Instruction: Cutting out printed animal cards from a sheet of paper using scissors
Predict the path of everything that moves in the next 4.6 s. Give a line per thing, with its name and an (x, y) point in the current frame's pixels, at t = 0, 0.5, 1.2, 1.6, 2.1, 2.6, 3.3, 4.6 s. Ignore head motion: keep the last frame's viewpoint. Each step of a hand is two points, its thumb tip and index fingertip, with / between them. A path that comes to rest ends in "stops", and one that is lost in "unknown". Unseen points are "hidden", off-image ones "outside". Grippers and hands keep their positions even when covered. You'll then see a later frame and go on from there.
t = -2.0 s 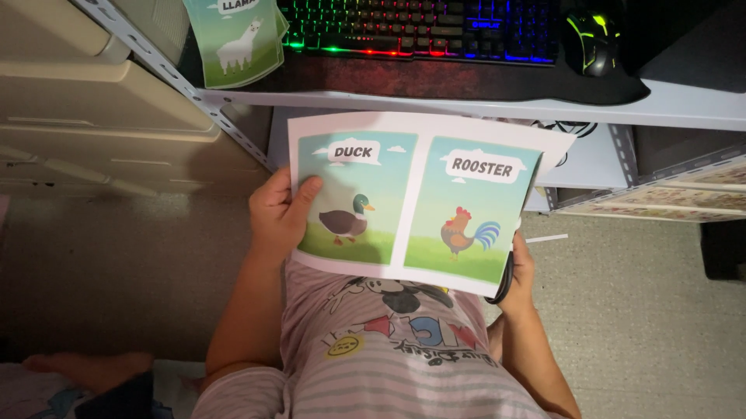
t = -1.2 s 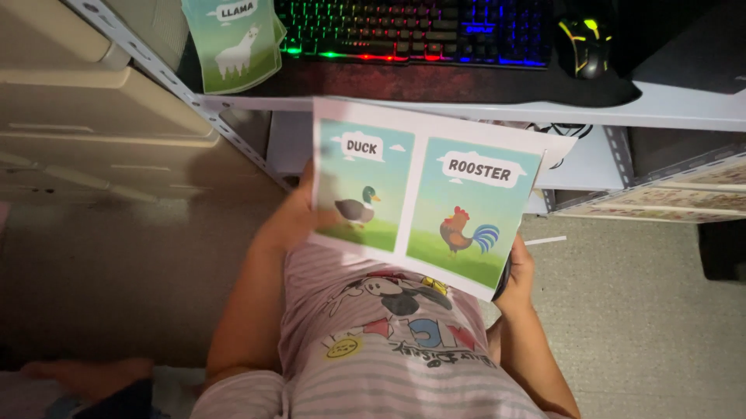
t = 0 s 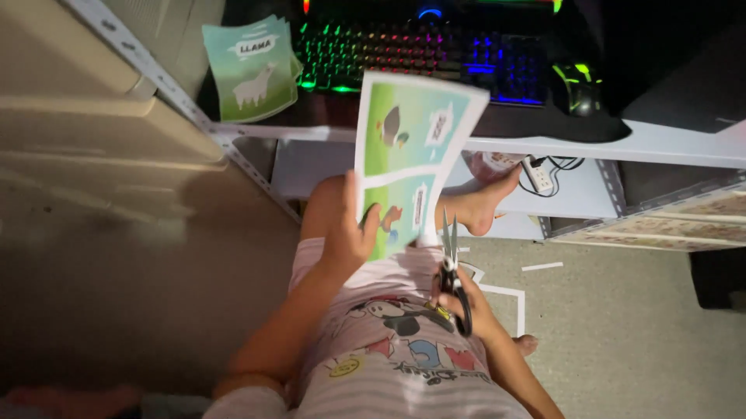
duck and rooster card sheet: (408, 170) (396, 169) (401, 195) (403, 203) (403, 202) (405, 206) (401, 204) (386, 170)
black-handled scissors: (451, 272) (475, 257) (515, 253) (514, 254) (514, 254) (514, 253) (516, 260) (482, 261)
left hand: (377, 209)/(352, 174) (391, 227)/(358, 197) (382, 252)/(351, 227) (385, 254)/(355, 229) (386, 254)/(355, 229) (388, 256)/(357, 229) (384, 249)/(357, 228) (369, 219)/(351, 193)
right hand: (431, 297)/(434, 266) (456, 291)/(444, 260) (481, 289)/(478, 251) (483, 289)/(480, 258) (484, 293)/(472, 264) (487, 289)/(475, 264) (476, 294)/(484, 248) (481, 297)/(453, 257)

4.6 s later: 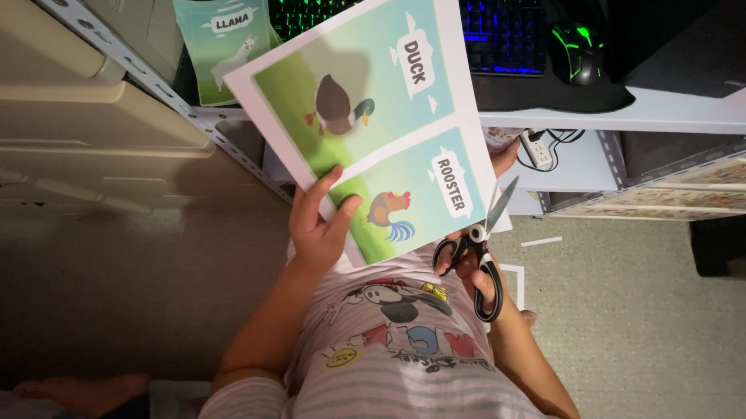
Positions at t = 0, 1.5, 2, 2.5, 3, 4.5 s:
duck and rooster card sheet: (375, 145) (377, 145) (384, 142) (384, 144) (382, 143) (391, 151)
black-handled scissors: (479, 236) (480, 243) (471, 248) (469, 249) (467, 249) (474, 247)
left hand: (359, 198)/(339, 171) (352, 199)/(332, 170) (348, 189)/(330, 156) (345, 189)/(328, 155) (343, 189)/(327, 156) (352, 197)/(338, 160)
right hand: (478, 273)/(450, 233) (485, 283)/(451, 241) (477, 293)/(445, 253) (477, 290)/(445, 256) (475, 287)/(446, 260) (473, 284)/(446, 257)

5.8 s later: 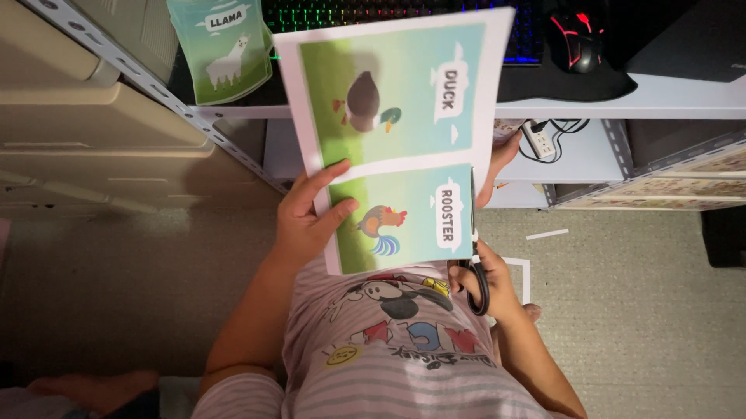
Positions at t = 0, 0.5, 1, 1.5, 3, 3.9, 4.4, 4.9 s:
duck and rooster card sheet: (396, 156) (402, 159) (414, 170) (417, 152) (413, 136) (420, 137) stops
black-handled scissors: (476, 239) (477, 237) (478, 236) (476, 237) (457, 213) (464, 216) stops
left hand: (354, 204)/(342, 168) (357, 206)/(347, 168) (360, 203)/(357, 164) (355, 172)/(365, 126) (384, 218)/(352, 185) (389, 223)/(356, 192) stops
right hand: (446, 267)/(447, 264) (453, 266)/(452, 262) (461, 268)/(457, 258) (468, 272)/(460, 250) (438, 246)/(433, 230) (446, 251)/(443, 236) (445, 248)/(442, 237) (454, 251)/(441, 231)

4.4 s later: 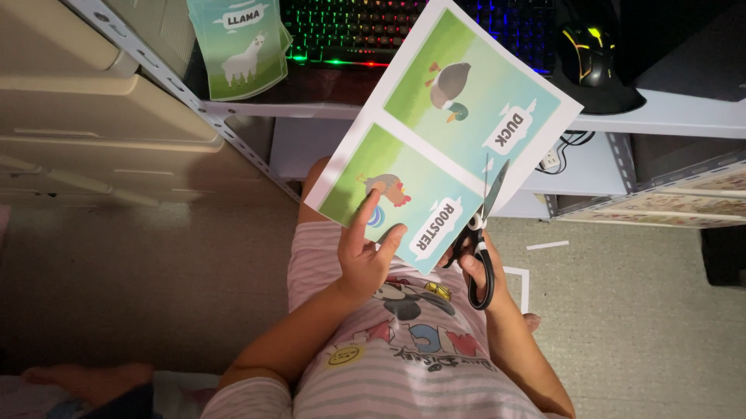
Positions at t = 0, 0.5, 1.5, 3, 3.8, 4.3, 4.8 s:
duck and rooster card sheet: (438, 143) (443, 142) (454, 141) (449, 148) (431, 152) (429, 155) (426, 158)
black-handled scissors: (477, 223) (477, 228) (471, 239) (461, 242) (458, 240) (453, 237) (448, 236)
left hand: (404, 228)/(374, 197) (400, 229)/(374, 197) (390, 204)/(378, 161) (383, 192)/(384, 148) (379, 191)/(380, 148) (379, 192)/(374, 149) (379, 188)/(375, 144)
right hand: (458, 256)/(454, 244) (467, 258)/(453, 238) (466, 276)/(447, 246) (461, 277)/(445, 257) (457, 276)/(445, 259) (452, 266)/(438, 254) (450, 264)/(435, 252)

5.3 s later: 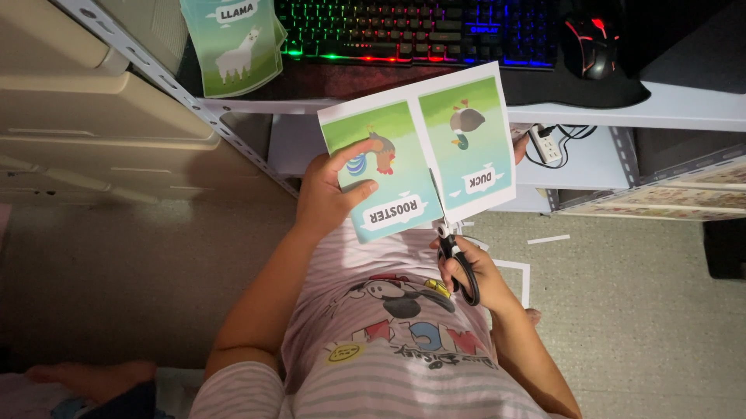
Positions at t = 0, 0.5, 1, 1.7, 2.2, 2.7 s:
right hand: (445, 259)/(434, 247) (444, 254)/(432, 244) (440, 252)/(430, 243) (437, 252)/(431, 241) stops

